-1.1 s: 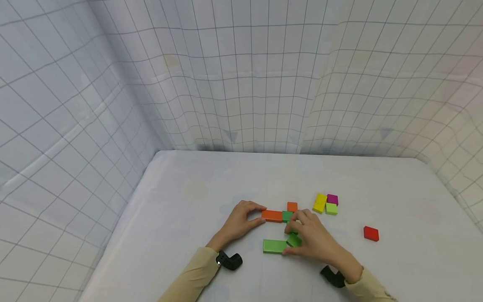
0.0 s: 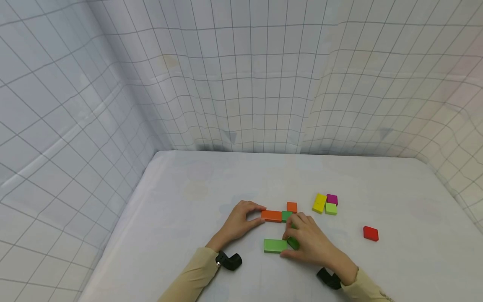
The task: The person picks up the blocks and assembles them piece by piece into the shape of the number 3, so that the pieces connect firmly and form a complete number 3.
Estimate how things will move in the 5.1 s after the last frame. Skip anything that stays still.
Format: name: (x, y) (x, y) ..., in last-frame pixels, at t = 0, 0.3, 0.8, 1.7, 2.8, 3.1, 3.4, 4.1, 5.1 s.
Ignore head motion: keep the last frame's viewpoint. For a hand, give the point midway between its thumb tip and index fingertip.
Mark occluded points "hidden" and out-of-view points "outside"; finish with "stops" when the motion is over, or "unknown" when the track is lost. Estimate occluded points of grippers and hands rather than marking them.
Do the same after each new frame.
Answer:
lime square block: (331, 208) (331, 208) (331, 208) (330, 209) (326, 244) (326, 259) (299, 280) (257, 268) (250, 250)
right hand: (275, 249) (275, 249) (286, 242) (317, 215) (319, 247) (319, 265) (292, 283) (250, 270) (244, 254)

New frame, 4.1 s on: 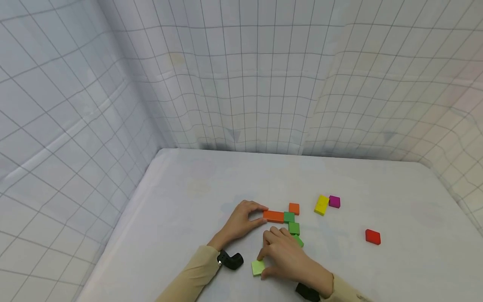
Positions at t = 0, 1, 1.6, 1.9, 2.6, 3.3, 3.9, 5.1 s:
lime square block: (258, 268) (252, 250) (253, 246) stops
right hand: (251, 269) (245, 253) (248, 251) (248, 251) (248, 252) (249, 253) (250, 254) (250, 250)

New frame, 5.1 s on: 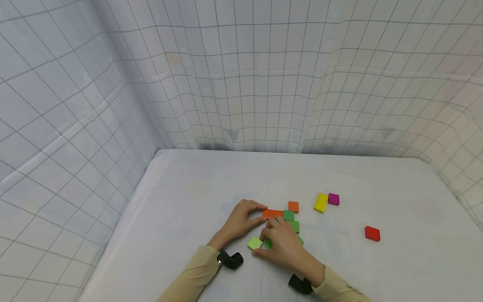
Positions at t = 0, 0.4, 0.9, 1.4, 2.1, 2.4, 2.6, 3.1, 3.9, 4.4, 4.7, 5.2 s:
magenta square block: (334, 199) (334, 199) (334, 199) (334, 199) (334, 199) (334, 199) (334, 199) (334, 199) (333, 199) (326, 185) (302, 184) (295, 191)
right hand: (250, 249) (250, 247) (252, 246) (252, 245) (252, 244) (252, 245) (252, 245) (254, 242) (324, 200) (318, 185) (295, 185) (289, 189)

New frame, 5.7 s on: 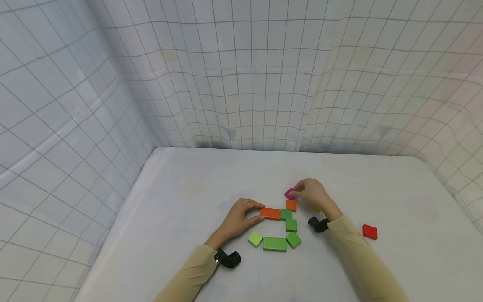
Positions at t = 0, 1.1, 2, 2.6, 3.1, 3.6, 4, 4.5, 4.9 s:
long yellow block: (317, 207) (317, 207) (321, 188) (283, 177) (277, 184) stops
right hand: (284, 193) (297, 186) (316, 189) (279, 178) (272, 186) stops

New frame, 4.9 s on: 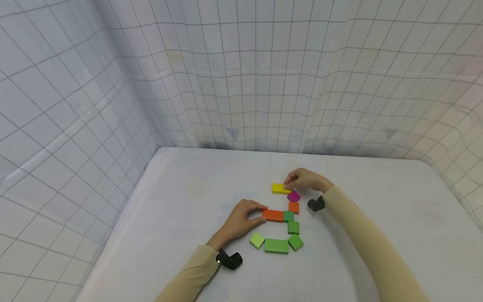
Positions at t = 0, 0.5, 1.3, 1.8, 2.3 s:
red square block: (372, 236) (372, 236) (372, 236) (366, 230) (326, 198)
right hand: (277, 187) (277, 183) (356, 221) (357, 229) (317, 198)

